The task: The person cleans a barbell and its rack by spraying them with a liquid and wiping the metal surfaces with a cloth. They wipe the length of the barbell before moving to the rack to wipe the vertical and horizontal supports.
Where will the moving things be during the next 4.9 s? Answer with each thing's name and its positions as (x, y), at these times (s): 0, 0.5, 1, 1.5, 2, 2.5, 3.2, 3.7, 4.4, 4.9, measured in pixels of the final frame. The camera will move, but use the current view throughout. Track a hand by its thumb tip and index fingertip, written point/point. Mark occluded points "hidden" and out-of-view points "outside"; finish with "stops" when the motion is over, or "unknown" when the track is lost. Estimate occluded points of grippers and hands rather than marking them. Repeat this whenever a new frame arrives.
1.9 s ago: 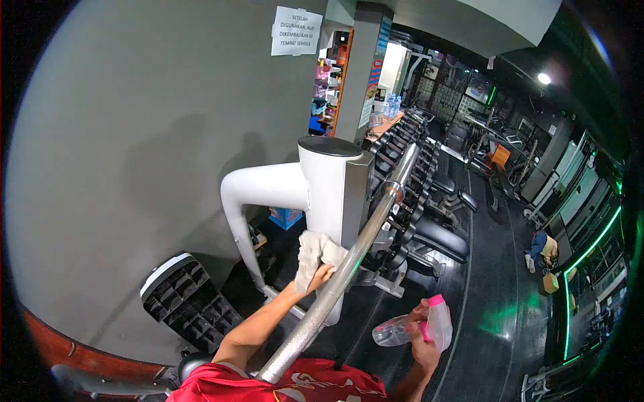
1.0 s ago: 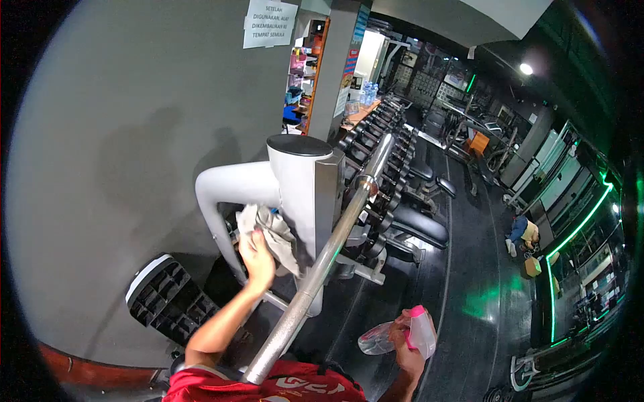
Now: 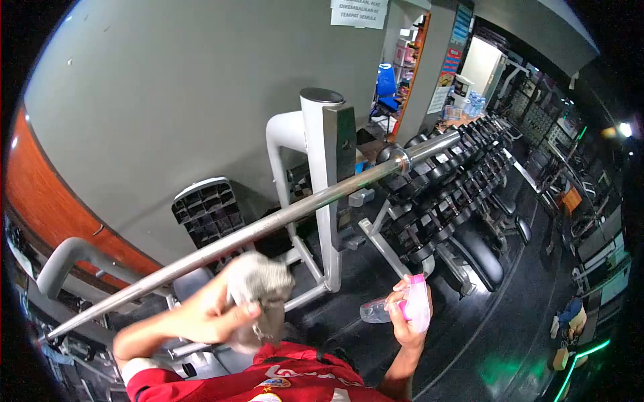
off-white cleaning cloth: (259, 296) (311, 255) (305, 166) (308, 186) (323, 235) (328, 234) (316, 202) (309, 174) (317, 204) (322, 283)
clear spray bottle with pink nozzle: (397, 307) (368, 318) (344, 331) (333, 320) (333, 321) (336, 325) (338, 326) (345, 320) (345, 312) (342, 305)
left hand: (258, 307)/(271, 265) (299, 243)/(300, 233) (309, 173)/(311, 167) (325, 208)/(325, 198) (325, 247)/(326, 242) (335, 249)/(338, 240) (336, 224)/(338, 220) (311, 180)/(312, 169) (327, 220)/(331, 221) (314, 264)/(316, 273)
right hand: (388, 305)/(403, 279) (361, 317)/(374, 294) (336, 329)/(348, 309) (326, 319)/(331, 309) (325, 319)/(332, 305) (327, 323)/(335, 305) (331, 323)/(339, 306) (342, 317)/(352, 300) (351, 307)/(362, 296) (339, 295)/(344, 291)

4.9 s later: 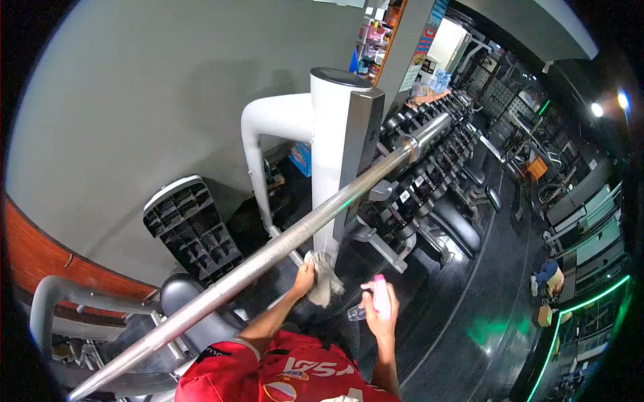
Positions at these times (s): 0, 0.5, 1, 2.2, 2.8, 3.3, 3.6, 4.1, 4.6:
off-white cleaning cloth: (323, 277) (286, 304) (282, 302) (303, 199) (322, 253) (321, 254) (332, 257) (325, 252) (321, 246)
clear spray bottle with pink nozzle: (371, 303) (351, 309) (343, 310) (350, 324) (366, 330) (374, 323) (374, 327) (384, 323) (397, 317)
left hand: (312, 259)/(315, 267) (288, 284)/(295, 293) (290, 298)/(288, 295) (302, 212)/(311, 211) (307, 233)/(316, 229) (333, 267)/(329, 253) (322, 252)/(327, 251) (351, 257)/(341, 248) (342, 254)/(341, 243)
right hand: (366, 293)/(370, 288) (345, 294)/(351, 298) (336, 296)/(343, 300) (342, 311)/(348, 312) (360, 318)/(362, 320) (369, 313)/(370, 314) (369, 317)/(371, 318) (377, 314)/(379, 314) (389, 310)/(392, 310)

